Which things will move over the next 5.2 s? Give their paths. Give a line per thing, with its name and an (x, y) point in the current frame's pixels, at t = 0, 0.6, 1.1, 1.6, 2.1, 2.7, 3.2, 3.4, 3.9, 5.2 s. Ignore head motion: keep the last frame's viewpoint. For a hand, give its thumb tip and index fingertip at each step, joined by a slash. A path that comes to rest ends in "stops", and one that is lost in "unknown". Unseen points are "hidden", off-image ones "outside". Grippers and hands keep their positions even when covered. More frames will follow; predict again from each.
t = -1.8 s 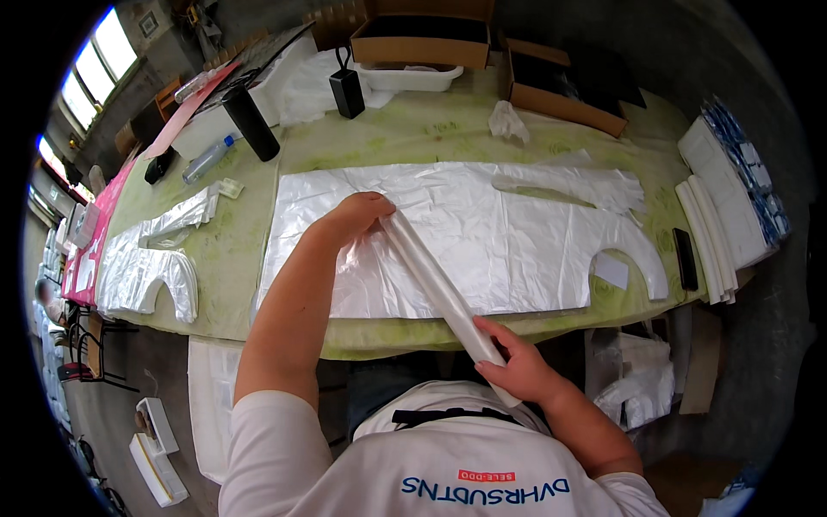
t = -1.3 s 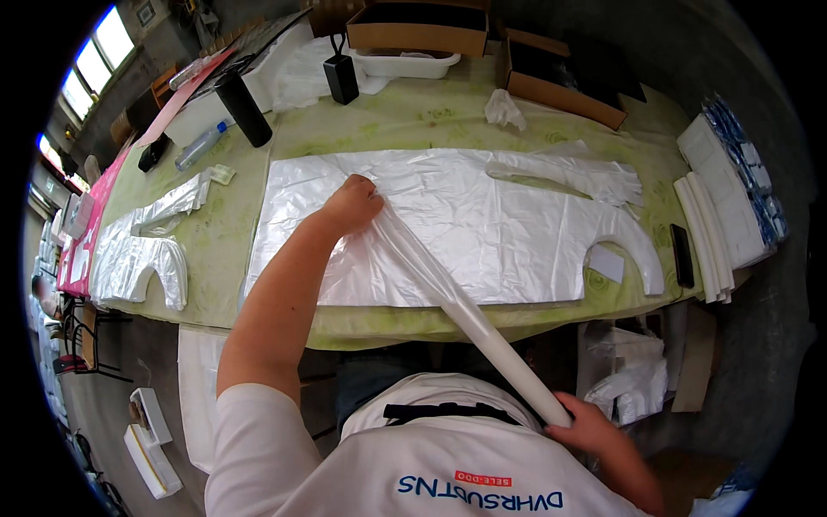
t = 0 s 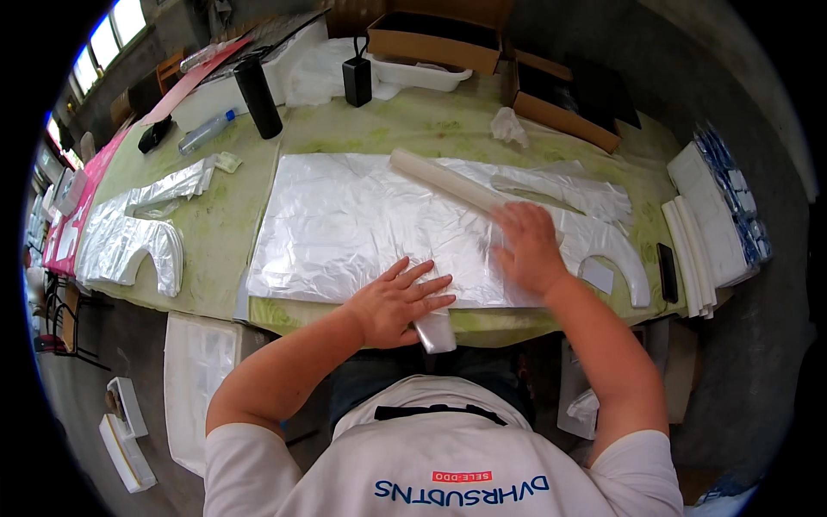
thin white plastic apron: (424, 304) (417, 252) (414, 270) (417, 305) (416, 285) (415, 275) (417, 276) (411, 340) (413, 361) (225, 420)
left hand: (420, 330)/(452, 302) (406, 280)/(383, 231) (434, 288)/(417, 236) (414, 324)/(412, 277) (395, 295)/(397, 284) (424, 295)/(415, 249) (414, 351)/(407, 331) (401, 333)/(414, 330) (393, 359)/(383, 344) (225, 419)/(228, 411)
right hand: (498, 251)/(495, 216) (432, 255)/(437, 258) (424, 254)/(432, 249) (436, 313)/(439, 295) (428, 289)/(433, 284) (419, 263)/(430, 252) (412, 276)/(417, 246) (415, 333)/(416, 301) (422, 350)/(421, 332) (416, 360)/(411, 350)

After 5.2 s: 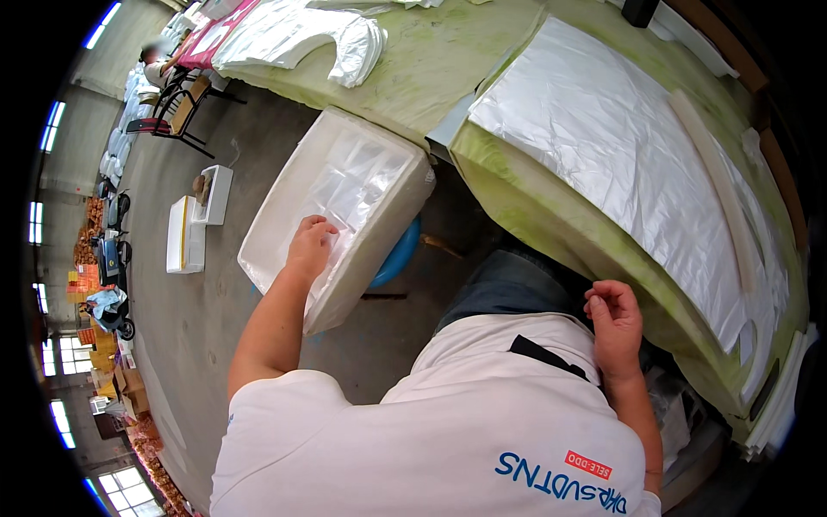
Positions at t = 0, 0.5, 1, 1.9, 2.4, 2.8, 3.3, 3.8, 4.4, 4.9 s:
white plastic tube: (724, 187) (722, 189) (708, 204) (709, 246) (709, 246) (709, 246) (709, 246) (709, 246) (696, 235) (674, 202)
thin white plastic apron: (653, 181) (653, 181) (653, 181) (677, 224) (676, 222) (678, 219) (682, 222) (655, 210) (666, 202) (657, 196)
left hand: (326, 241)/(334, 235) (324, 181)/(326, 173) (667, 210)/(679, 172) (710, 313)/(712, 297) (712, 305)/(710, 294) (726, 282)/(721, 283) (755, 258)/(745, 245) (613, 124)/(600, 100) (657, 225)/(688, 191) (668, 219)/(683, 193)
right hand: (594, 299)/(596, 286) (728, 298)/(742, 276) (694, 286)/(714, 252) (665, 350)/(675, 336) (673, 359)/(683, 349) (712, 335)/(724, 326) (726, 287)/(746, 264) (738, 292)/(767, 289) (686, 298)/(702, 280) (689, 245)/(707, 222)

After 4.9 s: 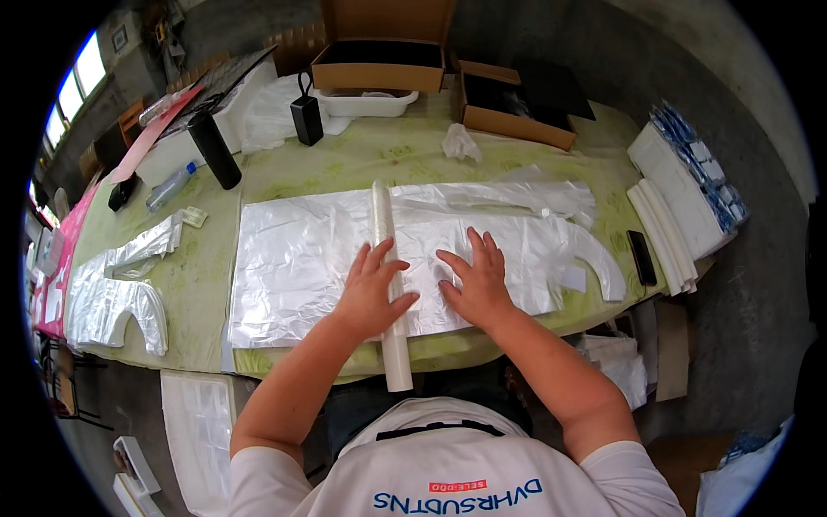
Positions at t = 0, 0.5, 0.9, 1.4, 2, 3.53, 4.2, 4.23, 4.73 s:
white plastic tube: (390, 284) (388, 286) (385, 285) (384, 284) (380, 285) (273, 276) (226, 285) (230, 284) (387, 299)
thin white plastic apron: (411, 261) (386, 258) (383, 263) (385, 261) (383, 258) (274, 261) (231, 261) (234, 256) (379, 279)
left hand: (406, 291)/(403, 261) (399, 302)/(396, 273) (350, 300)/(355, 286) (394, 319)/(401, 287) (390, 317)/(400, 285) (295, 295)/(282, 258) (246, 295)/(219, 255) (249, 292)/(222, 251) (395, 295)/(370, 253)
right hand: (446, 283)/(445, 255) (395, 268)/(397, 228) (359, 322)/(347, 301) (411, 272)/(402, 249) (599, 188)/(600, 184) (425, 396)/(416, 391) (431, 395)/(422, 390) (432, 394)/(423, 390) (401, 382)/(407, 321)

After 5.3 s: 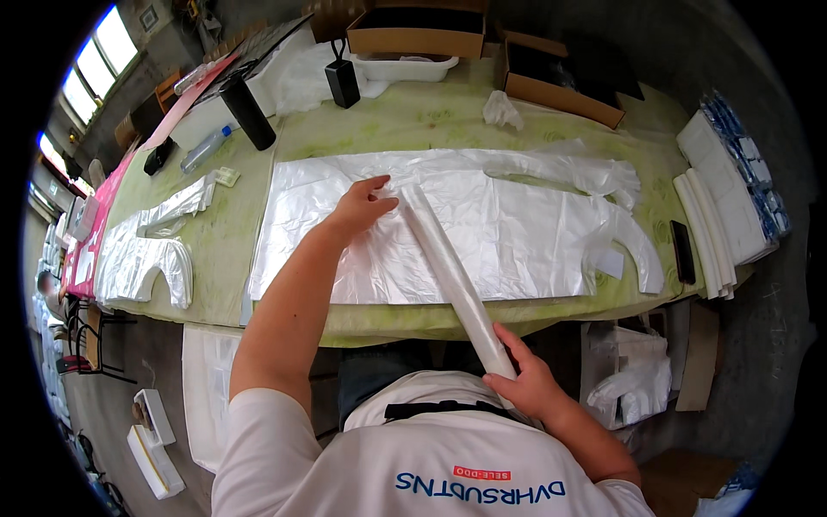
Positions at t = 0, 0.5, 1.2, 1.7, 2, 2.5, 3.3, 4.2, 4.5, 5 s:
white plastic tube: (460, 287) (458, 285) (544, 399) (494, 269) (485, 201) (496, 190) stops
thin white plastic apron: (450, 269) (446, 267) (440, 262) (442, 301) (448, 307) (451, 318) (448, 320) (436, 273) (440, 302) (447, 282)
left hand: (395, 201)/(389, 181) (404, 192)/(402, 196) (406, 190)/(397, 179) (430, 341)/(458, 289) (432, 333)/(466, 289) (441, 329)/(477, 294) (439, 315)/(460, 278) (453, 295)/(437, 242) (436, 322)/(450, 272) (423, 285)/(423, 279)
right hand: (485, 380)/(497, 326) (484, 370)/(497, 312) (572, 455)/(580, 430) (558, 329)/(567, 294) (539, 239)/(542, 211) (466, 336)/(467, 346) (468, 322)/(472, 309) (445, 260)/(456, 255) (455, 311)/(461, 299) (461, 290)/(465, 279)

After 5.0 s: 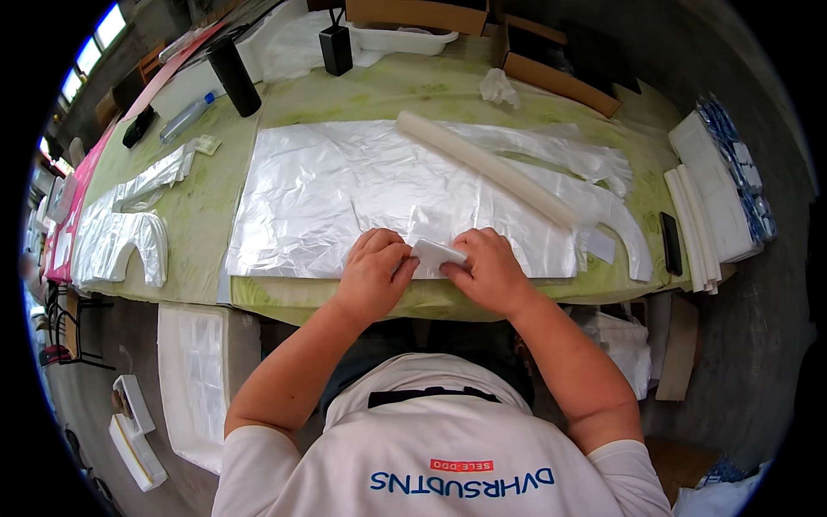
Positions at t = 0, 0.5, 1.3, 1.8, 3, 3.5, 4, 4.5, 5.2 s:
thin white plastic apron: (435, 258) (427, 251) (421, 245) (407, 268) (416, 357) (172, 366) (193, 409) (212, 423) hidden
left hand: (410, 262)/(411, 255) (412, 244)/(406, 228) (435, 258)/(423, 211) (395, 322)/(392, 308) (402, 350)/(406, 335) (164, 372)/(160, 359) (179, 406)/(182, 397) (196, 415)/(200, 409) (204, 412)/(200, 410)
right hand: (450, 267)/(455, 255) (438, 237)/(455, 247) (434, 240)/(437, 206) (422, 289)/(416, 251) (426, 331)/(430, 324) (425, 330)/(426, 323) (414, 335)/(413, 327) (410, 334)/(409, 328) (447, 321)/(449, 312)

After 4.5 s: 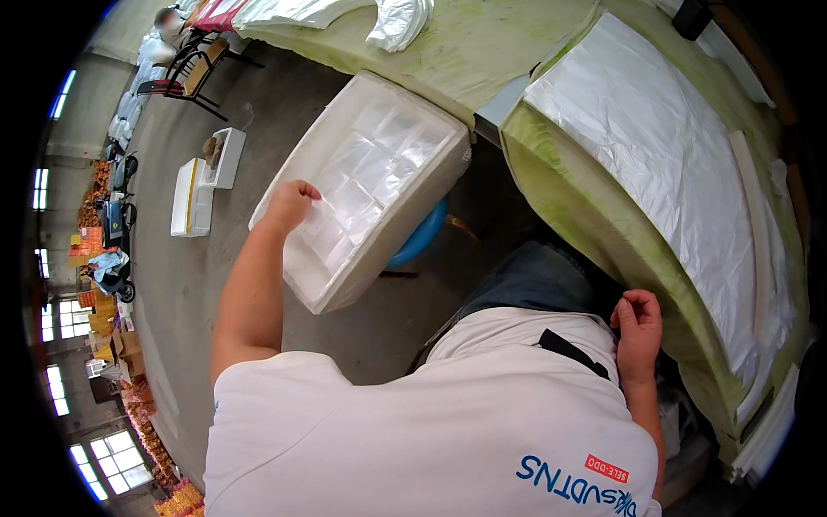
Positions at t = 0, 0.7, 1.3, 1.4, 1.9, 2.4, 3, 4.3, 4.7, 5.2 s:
white plastic tube: (759, 230) (759, 230) (747, 241) (746, 240) (701, 251) (698, 242) (698, 242) (698, 242) (698, 242) (701, 234)
thin white plastic apron: (691, 194) (691, 194) (691, 194) (691, 194) (691, 194) (704, 237) (688, 220) (681, 213) (688, 209) (683, 206)
left hand: (306, 201)/(316, 198) (322, 204)/(318, 200) (659, 224)/(675, 204) (701, 249)/(720, 219) (709, 287)/(734, 264) (717, 340)/(742, 329) (723, 319)/(722, 310) (705, 150)/(698, 143) (696, 217)/(718, 195) (713, 231)/(736, 210)
right hand: (620, 302)/(624, 296) (663, 323)/(672, 318) (741, 326)/(763, 311) (738, 320)/(758, 301) (719, 351)/(738, 342) (765, 371)/(775, 384) (698, 390)/(715, 387) (753, 333)/(769, 351) (750, 368)/(753, 365) (690, 289)/(706, 268)

